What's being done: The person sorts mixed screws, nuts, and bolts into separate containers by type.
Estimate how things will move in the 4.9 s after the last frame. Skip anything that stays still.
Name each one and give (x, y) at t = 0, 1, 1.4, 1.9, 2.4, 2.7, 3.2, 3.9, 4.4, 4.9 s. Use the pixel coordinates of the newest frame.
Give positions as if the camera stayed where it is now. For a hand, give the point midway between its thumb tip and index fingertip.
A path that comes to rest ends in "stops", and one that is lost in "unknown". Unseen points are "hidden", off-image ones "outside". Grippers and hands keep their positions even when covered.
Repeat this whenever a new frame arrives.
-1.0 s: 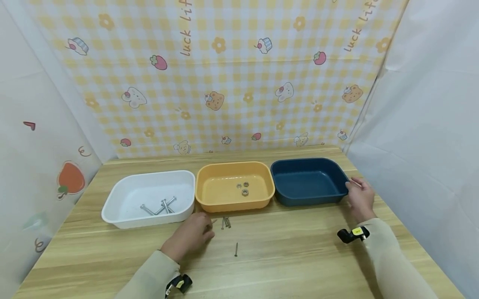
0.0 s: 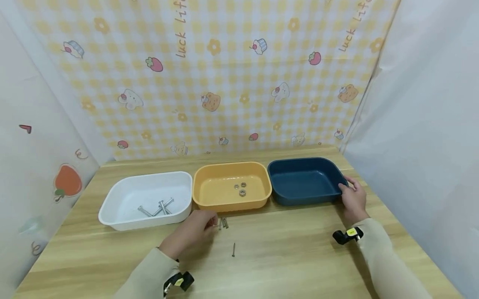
small brass screw: (219, 222) (265, 196) (276, 185) hidden hidden hidden hidden hidden hidden hidden
small brass screw: (234, 250) (234, 250) (234, 250) (234, 250) (234, 250) (234, 250) (234, 250) (234, 250) (234, 250) (238, 241)
left hand: (213, 229) (262, 198) (273, 187) (285, 187) (287, 190) (288, 191) (291, 188) (256, 206) (230, 245) (225, 251)

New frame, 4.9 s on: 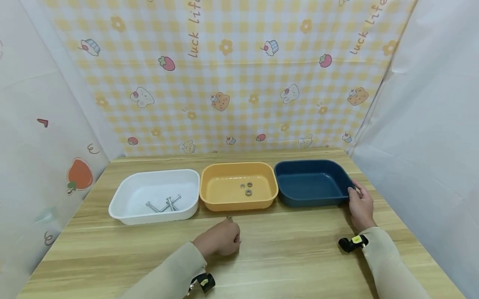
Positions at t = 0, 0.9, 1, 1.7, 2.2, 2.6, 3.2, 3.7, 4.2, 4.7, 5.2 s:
small brass screw: (244, 240) (253, 225) (257, 223) (283, 200) (294, 189) hidden hidden hidden hidden hidden hidden
left hand: (232, 249) (250, 230) (253, 227) (280, 204) (290, 189) (292, 187) (293, 192) (296, 192) (281, 190) (254, 200) (229, 226)

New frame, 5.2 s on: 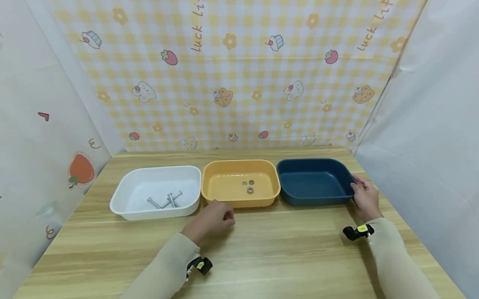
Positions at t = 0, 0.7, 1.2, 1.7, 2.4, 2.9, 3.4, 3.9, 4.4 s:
small brass screw: hidden (228, 220) (241, 223) (257, 212) (282, 188) (294, 183) (295, 186) (297, 188) (298, 190)
left hand: (231, 224) (223, 227) (236, 224) (253, 208) (279, 191) (290, 188) (301, 185) (309, 184) (305, 178)

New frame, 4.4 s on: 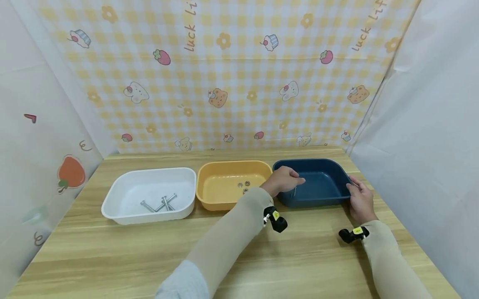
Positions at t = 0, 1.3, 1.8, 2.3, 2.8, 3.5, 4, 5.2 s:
small brass screw: hidden hidden hidden (235, 226) (242, 228) (274, 206) (284, 195) hidden
left hand: (301, 179) (247, 219) (232, 229) (229, 230) (238, 228) (271, 205) (280, 192) (296, 182)

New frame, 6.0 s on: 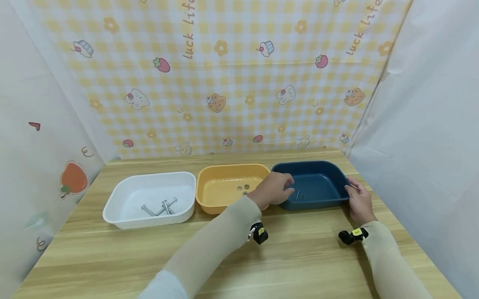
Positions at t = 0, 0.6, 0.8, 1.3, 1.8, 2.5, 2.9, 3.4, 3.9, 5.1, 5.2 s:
small brass screw: hidden hidden hidden (237, 226) (246, 221) (282, 199) (289, 189) (297, 191) (304, 194) stops
left hand: (292, 188) (248, 224) (237, 230) (230, 232) (242, 226) (278, 202) (288, 189) (299, 187) (301, 188) (239, 221) (233, 225)

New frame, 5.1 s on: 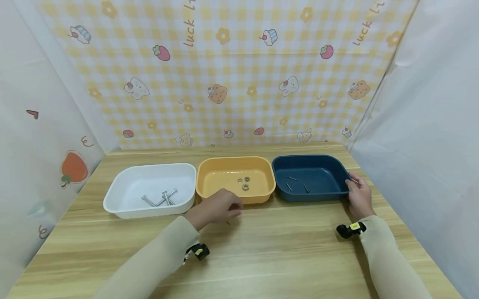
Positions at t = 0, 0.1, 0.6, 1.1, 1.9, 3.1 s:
small brass screw: (228, 222) (228, 222) (228, 222) (230, 220) (267, 193) (300, 180)
left hand: (239, 215) (232, 218) (226, 225) (226, 222) (262, 197) (298, 179)

